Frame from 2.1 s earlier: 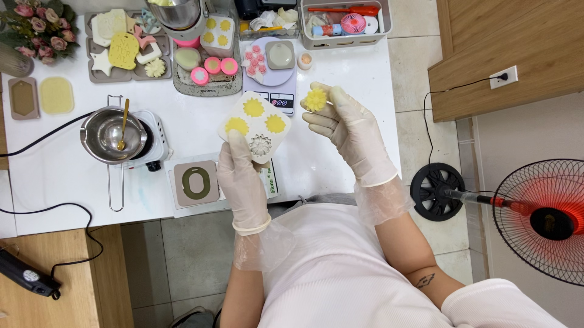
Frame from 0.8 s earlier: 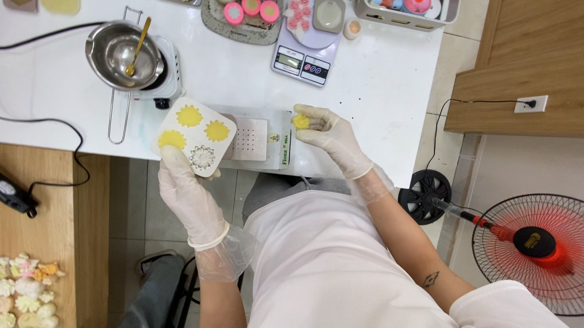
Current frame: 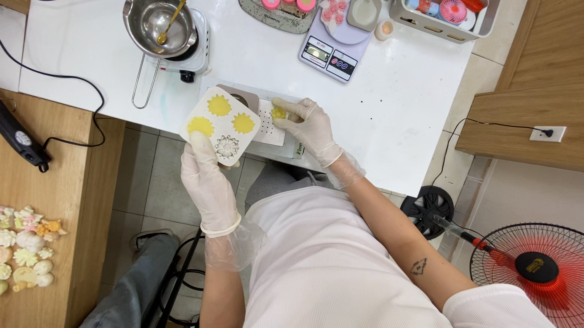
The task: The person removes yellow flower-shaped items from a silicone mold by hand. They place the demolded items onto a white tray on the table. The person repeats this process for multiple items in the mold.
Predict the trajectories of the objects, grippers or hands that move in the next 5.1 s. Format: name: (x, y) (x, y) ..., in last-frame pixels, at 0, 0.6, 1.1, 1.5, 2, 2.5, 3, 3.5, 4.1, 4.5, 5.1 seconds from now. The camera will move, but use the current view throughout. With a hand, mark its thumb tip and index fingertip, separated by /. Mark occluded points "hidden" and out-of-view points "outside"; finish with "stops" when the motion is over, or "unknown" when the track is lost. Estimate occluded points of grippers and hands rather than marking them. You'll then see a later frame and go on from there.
white silicone flower mold: (220, 125) (235, 128) (328, 134) (343, 133) (358, 105) (369, 109) (370, 94) (377, 98) (372, 86) (368, 90) (363, 83)
yellow wax flower: (201, 128) (212, 127) (312, 125) (329, 123) (338, 105) (361, 115) (350, 110) (365, 126) (377, 119) (381, 123) (372, 117)
yellow wax flower: (243, 123) (256, 128) (347, 145) (362, 148) (380, 109) (386, 96) (394, 82) (398, 74) (391, 61) (384, 61) (368, 52)
yellow wax flower: (219, 106) (234, 107) (343, 117) (356, 120) (365, 80) (383, 79) (363, 68) (359, 84) (361, 81) (359, 88) (339, 88)
left hand: (196, 138)/(208, 127) (207, 136)/(221, 124) (307, 135)/(314, 133) (312, 103)/(326, 105) (315, 94)/(330, 102) (329, 108)/(344, 112) (326, 115)/(340, 112) (349, 106)/(357, 83) (351, 99)/(362, 79) (352, 112)/(361, 86) (338, 110)/(353, 86)
right hand: (276, 127)/(275, 103) (291, 119)/(295, 95) (359, 106)/(333, 101) (367, 107)/(352, 101) (368, 126)/(407, 98) (349, 137)/(401, 100) (413, 129)/(473, 91) (402, 110)/(422, 69) (354, 137)/(412, 95) (358, 140)/(408, 95) (353, 134)/(404, 85)

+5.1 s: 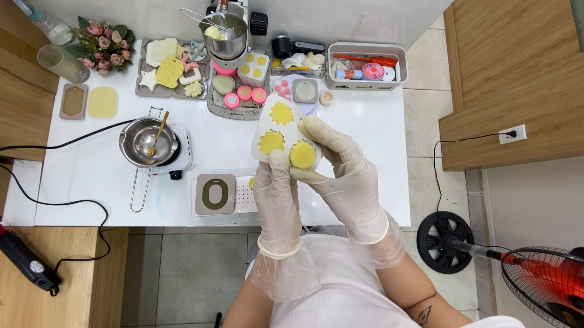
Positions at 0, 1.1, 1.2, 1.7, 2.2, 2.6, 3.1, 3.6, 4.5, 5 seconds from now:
white silicone flower mold: (287, 134) (290, 145) (287, 152) (290, 161) (290, 158) (292, 158) (276, 177) (194, 218) (206, 217) (205, 214)
yellow wax flower: (303, 155) (309, 160) (303, 166) (309, 178) (310, 174) (315, 166) (307, 152) (275, 189) (258, 188) (258, 187)
yellow wax flower: (281, 113) (279, 128) (273, 137) (277, 145) (278, 143) (284, 143) (263, 163) (177, 213) (191, 210) (190, 208)
yellow wax flower: (271, 142) (277, 156) (268, 164) (272, 175) (273, 173) (278, 171) (258, 188) (182, 234) (195, 231) (193, 230)
left hand: (274, 157)/(285, 138) (288, 161)/(286, 144) (275, 156)/(286, 143) (287, 161)/(291, 152) (287, 159)/(291, 152) (292, 158)/(296, 152) (270, 174)/(273, 164) (184, 218)/(187, 206) (197, 215)/(200, 205) (198, 214)/(200, 204)
right hand: (294, 172)/(313, 126) (304, 178)/(312, 133) (302, 187)/(309, 139) (305, 198)/(311, 149) (309, 189)/(310, 149) (317, 179)/(316, 155) (314, 146)/(307, 135) (273, 186)/(272, 180) (261, 197)/(255, 160) (261, 198)/(250, 162)

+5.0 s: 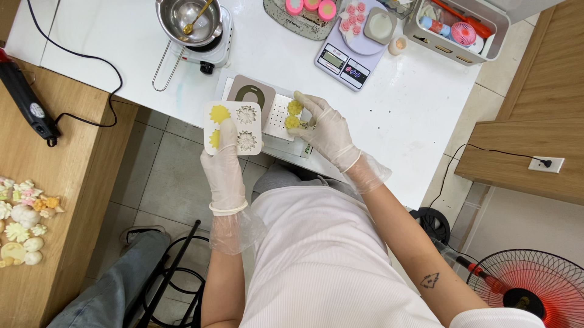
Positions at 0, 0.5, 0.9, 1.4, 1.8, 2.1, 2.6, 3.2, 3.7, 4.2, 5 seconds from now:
white silicone flower mold: (233, 128) (281, 129) (350, 131) (368, 126) (384, 127) (385, 128) (402, 95) (413, 39) (407, 52) (371, 39) (372, 49)
yellow wax flower: (219, 114) (270, 110) (361, 116) (360, 104) (386, 109) (387, 111) (374, 94) (394, 62) (397, 77) (380, 61) (393, 80)
yellow wax flower: (215, 138) (258, 137) (332, 123) (347, 137) (356, 145) (364, 151) (391, 124) hidden hidden (396, 25) (396, 46)
left hand: (227, 124)/(229, 114) (280, 125)/(274, 105) (327, 106)/(335, 110) (345, 86)/(354, 99) (352, 97)/(369, 104) (359, 103)/(370, 117) (351, 82)/(368, 99) (353, 41)/(377, 42) (357, 59)/(379, 58) (358, 49)/(379, 60) (364, 77)/(375, 67)
right hand: (291, 135)/(295, 92) (342, 104)/(316, 92) (378, 106)/(367, 91) (386, 107)/(452, 71) (364, 128)/(419, 85) (372, 136)/(407, 87) (415, 98)/(430, 61) (382, 94)/(475, 25) (380, 97)/(453, 24) (395, 98)/(464, 52) (391, 95)/(419, 60)

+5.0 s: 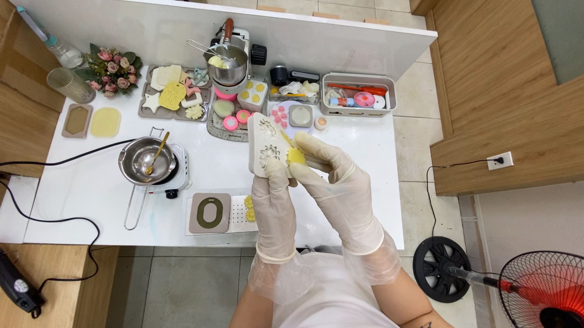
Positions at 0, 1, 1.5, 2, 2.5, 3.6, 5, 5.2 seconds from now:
white silicone flower mold: (271, 146) (276, 140) (272, 140) (197, 185) (179, 234) (185, 226) (273, 151) (279, 149)
yellow wax flower: (296, 158) (293, 148) (301, 138) (272, 155) (237, 191) (243, 200) stops
yellow wax flower: (286, 138) (284, 133) (283, 132) (209, 173) (189, 219) (196, 213) (283, 139) (290, 134)
left hand: (274, 165)/(284, 152) (287, 156)/(289, 146) (272, 155)/(278, 149) (194, 201)/(201, 191) (174, 249)/(179, 234) (180, 241)/(191, 227) (265, 142)/(259, 133) (270, 143)/(261, 122)
right hand: (296, 170)/(304, 140) (297, 154)/(295, 138) (315, 134)/(303, 130) (275, 145)/(276, 147) (240, 187)/(240, 184) (258, 176)/(258, 177) (284, 170)/(287, 133) (283, 161)/(297, 120)

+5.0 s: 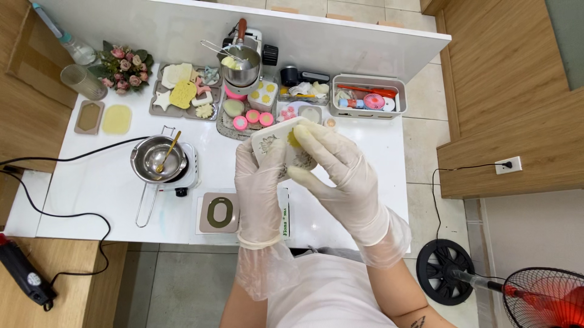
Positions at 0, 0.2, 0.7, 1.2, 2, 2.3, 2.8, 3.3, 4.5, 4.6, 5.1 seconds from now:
white silicone flower mold: (285, 150) (292, 149) (295, 152) (287, 146) (306, 154) (308, 155) (309, 156) (312, 155) (216, 215) (197, 229) (187, 257)
yellow wax flower: (296, 138) (303, 134) (309, 140) (281, 135) (308, 142) (311, 141) (317, 143) (320, 143) (298, 141) (285, 152) (248, 204)
left hand: (277, 142)/(270, 132) (283, 143)/(274, 121) (289, 152)/(280, 131) (262, 135)/(268, 129) (282, 142)/(290, 136) (284, 142)/(292, 136) (292, 143)/(297, 140) (294, 143)/(298, 140) (185, 214)/(191, 207) (163, 232)/(174, 226) (156, 264)/(163, 257)
right hand: (296, 170)/(301, 133) (295, 161)/(312, 120) (296, 169)/(313, 117) (299, 151)/(312, 120) (295, 155)/(311, 115) (298, 155)/(313, 113) (308, 152)/(323, 123) (309, 151)/(324, 123) (314, 138)/(296, 139) (297, 149)/(289, 147) (252, 210)/(249, 200)

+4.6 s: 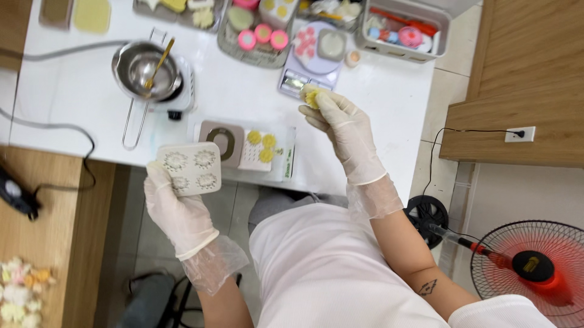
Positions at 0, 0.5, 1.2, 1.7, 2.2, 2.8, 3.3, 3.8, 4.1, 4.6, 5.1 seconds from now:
white silicone flower mold: (191, 169) (176, 195) (165, 185) (151, 176) (147, 148) (146, 135) (139, 139) (140, 147) (140, 148) (141, 152) (148, 154)
yellow wax flower: (312, 97) (240, 150) (218, 121) stops
left hand: (150, 168)/(163, 162) (140, 199)/(148, 192) (130, 187)/(138, 182) (111, 173)/(122, 167) (110, 134)/(122, 129) (112, 116)/(124, 114) (106, 120)/(120, 118) (109, 127)/(121, 125) (108, 130)/(122, 127) (108, 134)/(122, 132) (117, 132)/(136, 129)
right hand: (323, 95)/(310, 90) (252, 155)/(251, 143) (251, 159)/(251, 102) (251, 156)/(253, 103) (262, 154)/(264, 102) (264, 154)/(261, 109) (310, 134)/(310, 110) (301, 135)/(303, 112) (297, 131)/(279, 115) (280, 126)/(262, 120) (273, 120)/(282, 109)

